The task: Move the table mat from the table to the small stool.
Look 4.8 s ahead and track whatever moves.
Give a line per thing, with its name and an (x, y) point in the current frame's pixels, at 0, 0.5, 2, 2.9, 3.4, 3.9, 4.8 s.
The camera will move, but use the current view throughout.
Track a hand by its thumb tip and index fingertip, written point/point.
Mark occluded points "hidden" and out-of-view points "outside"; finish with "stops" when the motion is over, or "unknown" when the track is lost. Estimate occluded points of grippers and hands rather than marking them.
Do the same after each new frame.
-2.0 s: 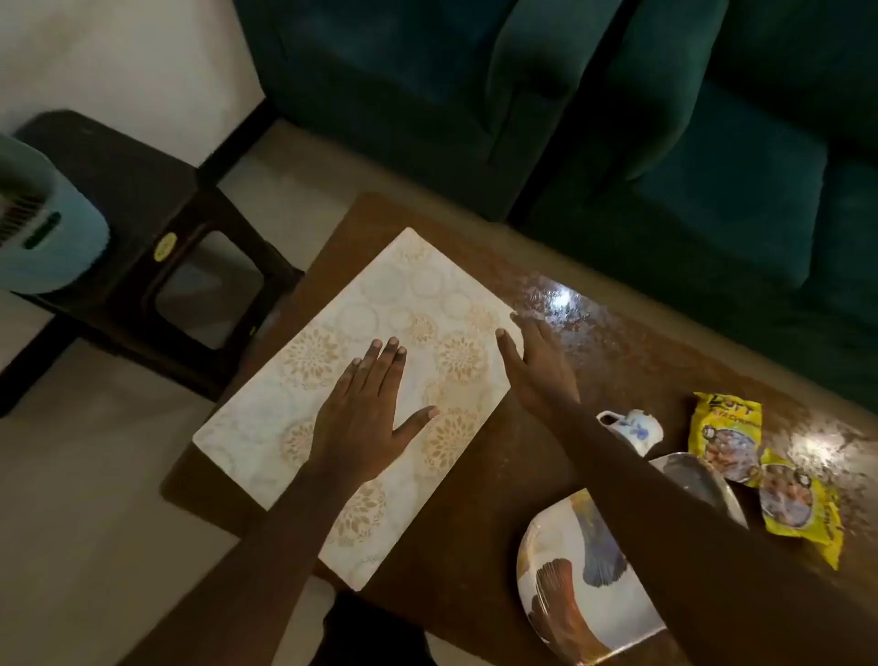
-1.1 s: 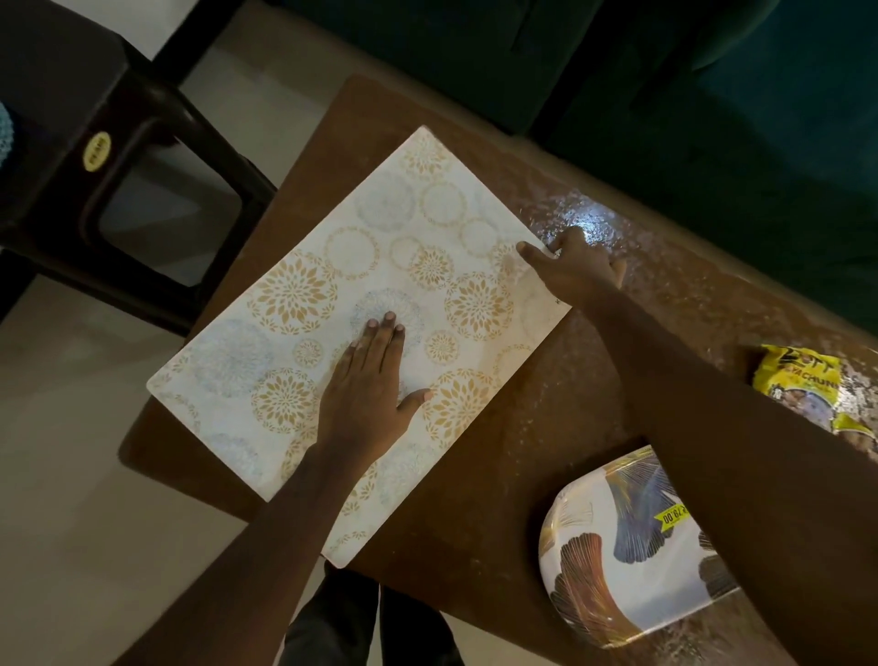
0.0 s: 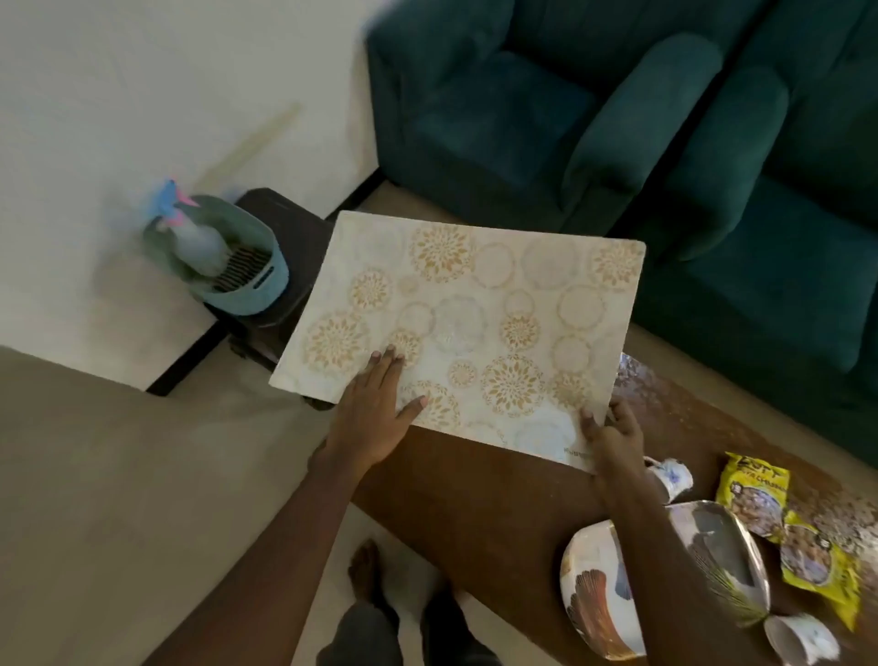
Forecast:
white floral table mat: (460, 327) (339, 231) (337, 186) (315, 212) stops
left hand: (424, 393)/(399, 350) (262, 332)/(257, 261) (240, 182)/(266, 176) (225, 218)/(245, 198) (222, 219)/(243, 202) (219, 175)/(233, 165) (186, 124)/(200, 101)
right hand: (583, 408)/(588, 401) (445, 358)/(451, 349) (377, 245)/(380, 238) (331, 240)/(361, 262) (355, 254)/(388, 273) (313, 214)/(329, 209) (255, 136)/(275, 125)

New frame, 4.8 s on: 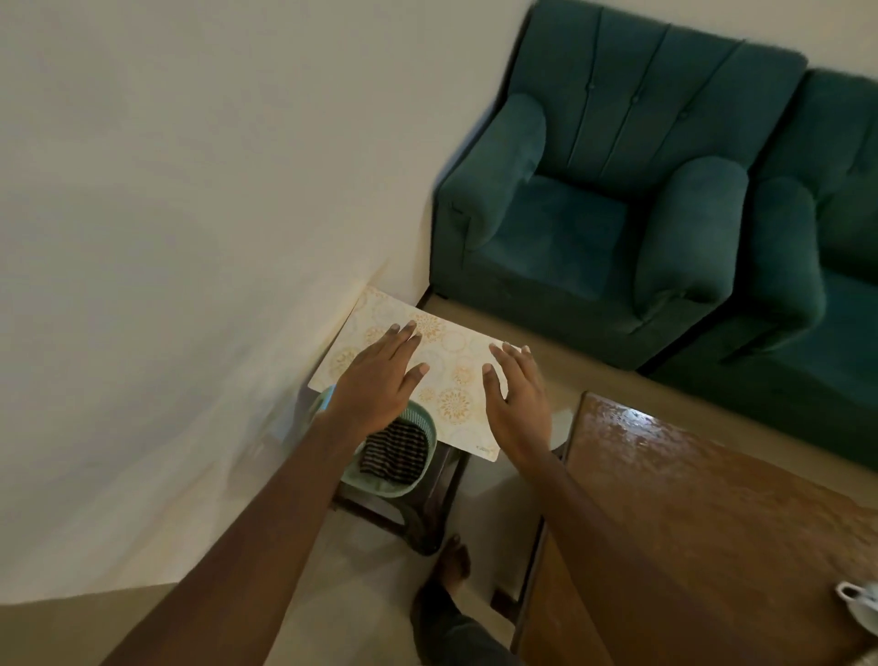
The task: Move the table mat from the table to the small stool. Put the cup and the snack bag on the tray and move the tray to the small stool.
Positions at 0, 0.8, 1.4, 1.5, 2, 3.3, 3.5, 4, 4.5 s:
white cup with blue flowers: (863, 606) (863, 606) (863, 606) (863, 606) (863, 606) (863, 606) (875, 602) outside outside
left hand: (423, 365)/(417, 333) (694, 598)/(668, 520) outside outside outside outside outside outside outside
right hand: (490, 367)/(493, 346) (804, 627)/(808, 574) outside outside outside outside outside outside outside

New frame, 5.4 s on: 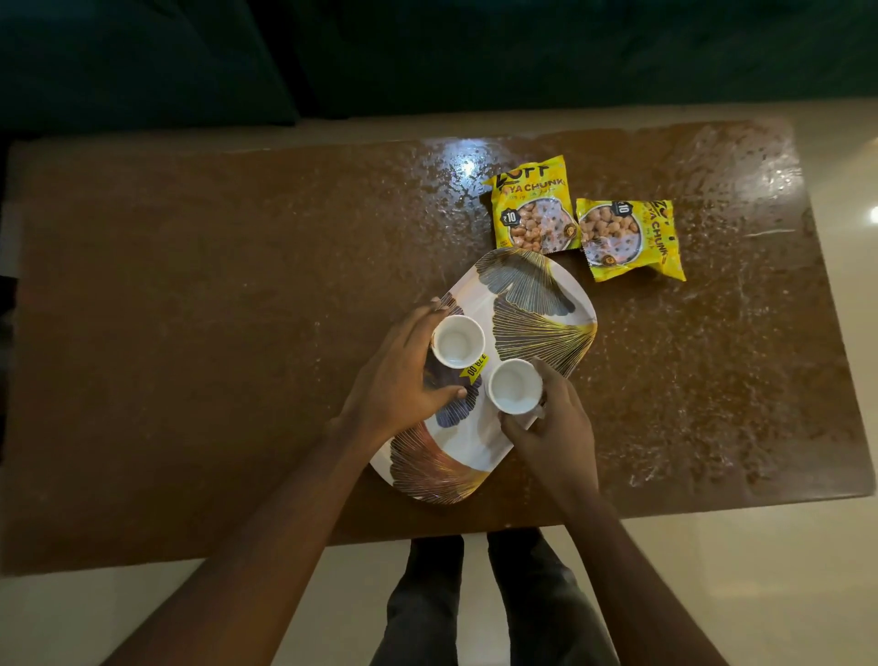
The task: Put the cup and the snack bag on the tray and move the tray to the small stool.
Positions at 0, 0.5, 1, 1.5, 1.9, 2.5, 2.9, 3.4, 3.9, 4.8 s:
leaf-patterned tray: (473, 373) (473, 373) (473, 373) (473, 373) (473, 373) (473, 373) (473, 373) (473, 373) (474, 372) (431, 398)
white cup with blue flowers: (458, 342) (464, 343) (464, 343) (464, 343) (464, 343) (464, 343) (464, 343) (464, 343) (457, 341) (392, 357)
white cup with blue flowers: (514, 387) (515, 386) (515, 386) (515, 386) (515, 386) (515, 386) (515, 386) (515, 386) (513, 386) (472, 448)
yellow soya chunks bag: (534, 207) (534, 207) (532, 207) (540, 190) (489, 228) (401, 394) (431, 411) (436, 403) (429, 412) (349, 460)
yellow soya chunks bag: (628, 239) (628, 239) (631, 236) (644, 203) (595, 235) (548, 309) (527, 318) (518, 315) (522, 321) (516, 341)
left hand: (467, 388)/(446, 308) (508, 296)/(485, 270) (521, 214)/(490, 201) (530, 177)/(513, 174) (482, 225)/(461, 216) (377, 413)/(367, 405) (416, 431)/(395, 423) (454, 418)/(408, 389) (419, 424)/(361, 431) (323, 479)/(235, 461)
right hand: (500, 415)/(533, 362) (585, 335)/(600, 311) (623, 255)/(643, 237) (660, 239)/(667, 206) (634, 253)/(622, 229) (584, 306)/(564, 294) (549, 314)/(535, 299) (519, 344)/(509, 289) (533, 314)/(537, 267) (503, 335)/(524, 259)

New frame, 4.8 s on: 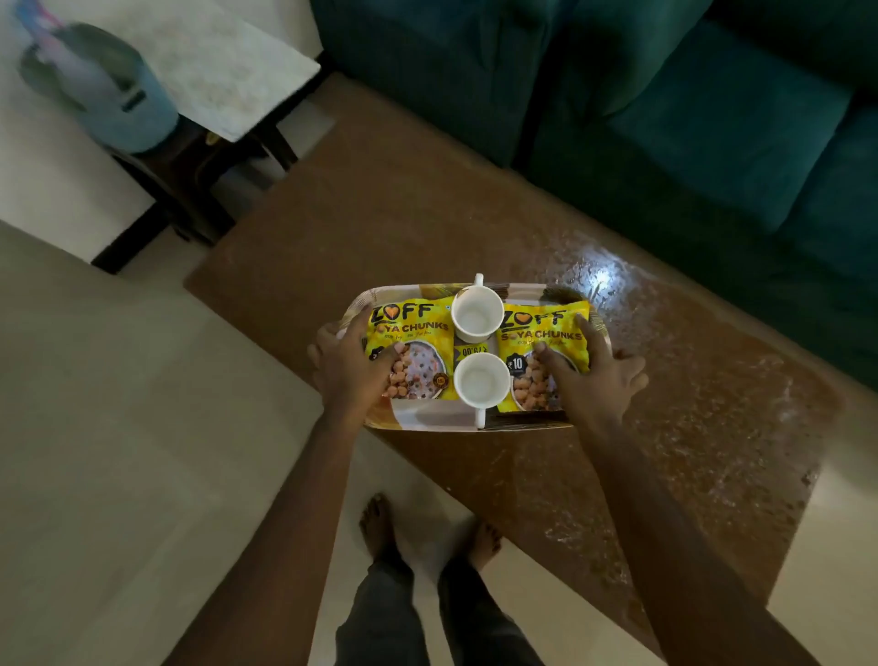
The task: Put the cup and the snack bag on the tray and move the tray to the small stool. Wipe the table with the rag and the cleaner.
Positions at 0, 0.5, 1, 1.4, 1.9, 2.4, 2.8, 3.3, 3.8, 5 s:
leaf-patterned tray: (473, 357) (330, 294) (171, 187) (132, 85) outside outside (206, 50) (212, 88) (210, 83) (215, 76)
white cup with blue flowers: (476, 312) (313, 233) (128, 110) (91, 3) outside outside outside (200, 40) (195, 32) (181, 29)
white cup with blue flowers: (481, 380) (309, 314) (124, 190) (90, 75) outside outside (179, 44) (188, 82) (186, 76) (158, 50)
yellow soya chunks bag: (410, 350) (234, 279) (53, 160) (25, 47) outside outside (145, 1) (159, 41) (156, 34) (151, 36)
yellow soya chunks bag: (543, 356) (397, 291) (213, 175) (165, 66) outside outside (223, 46) (228, 87) (223, 79) (222, 78)
spray bottle with blue and pink trigger: (71, 66) (71, 66) (71, 66) (71, 66) (71, 66) (71, 66) (71, 66) (71, 66) (71, 66) (60, 51)
left hand: (398, 343)/(367, 302) (220, 267)/(183, 218) (35, 145)/(3, 97) (5, 28)/outside outside outside (142, 3)/outside (155, 42)/(161, 19) (150, 37)/(155, 15) (41, 50)/(69, 28)
right hand: (540, 342)/(580, 319) (380, 267)/(441, 242) (181, 141)/(256, 125) (139, 33)/(207, 29) outside outside (200, 19)/(238, 25) (209, 60)/(245, 67) (204, 52)/(236, 55) (111, 123)/(143, 98)

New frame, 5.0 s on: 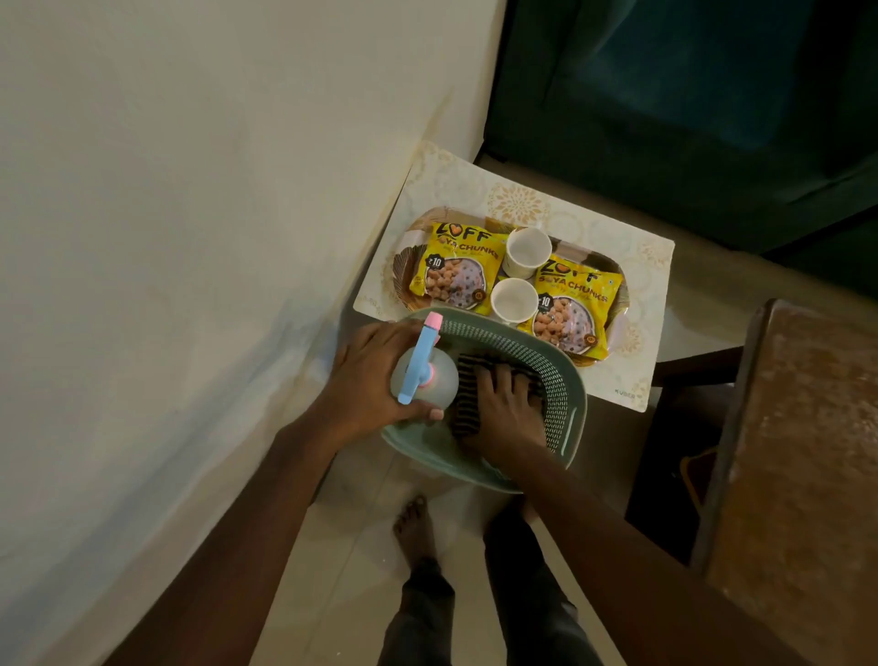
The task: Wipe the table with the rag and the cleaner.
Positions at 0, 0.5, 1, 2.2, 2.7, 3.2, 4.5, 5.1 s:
spray bottle with blue and pink trigger: (424, 373) (432, 379) (462, 377) outside outside outside outside outside
dark striped rag: (494, 398) (504, 394) (628, 435) outside outside outside outside outside
left hand: (442, 410)/(432, 334) (452, 388)/(449, 336) (512, 391)/(475, 280) unknown
right hand: (459, 427)/(482, 368) (508, 374)/(501, 374) (731, 414)/(635, 362) outside outside outside outside outside

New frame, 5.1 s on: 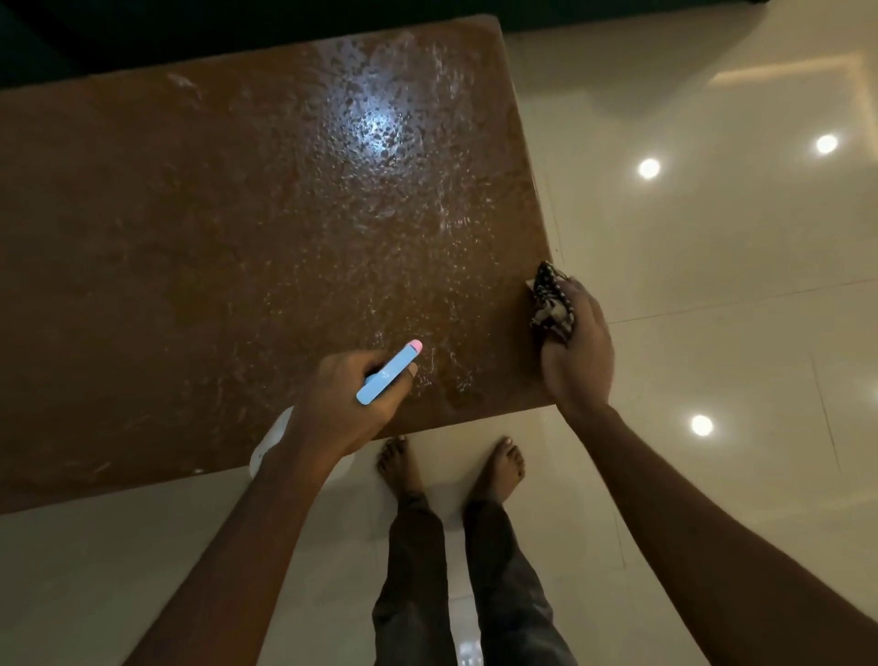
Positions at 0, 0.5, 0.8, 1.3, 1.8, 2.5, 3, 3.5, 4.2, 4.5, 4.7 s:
spray bottle with blue and pink trigger: (336, 412) (325, 409) (320, 403) (316, 351) (310, 285) (319, 244) (337, 210) (328, 179) (290, 135) (290, 122) (300, 101)
dark striped rag: (551, 302) (535, 364) (499, 308) (522, 346) (528, 283) (527, 219) (483, 238) (510, 157) (487, 130) (421, 121) (452, 143)
left hand: (411, 370)/(393, 392) (395, 354)/(382, 374) (382, 344)/(368, 366) (408, 296)/(373, 328) (399, 219)/(367, 263) (384, 163)/(369, 212) (397, 124)/(384, 174) (387, 93)/(373, 147) (347, 46)/(340, 104) (349, 27)/(339, 95) (360, 8)/(349, 74)
right hand: (550, 342)/(557, 280) (507, 416)/(509, 353) (440, 338)/(465, 284) (483, 375)/(500, 322) (486, 300)/(512, 257) (493, 248)/(507, 200) (458, 282)/(452, 226) (480, 182)/(496, 133) (456, 164)/(465, 110) (391, 157)/(391, 106) (427, 180)/(424, 133)

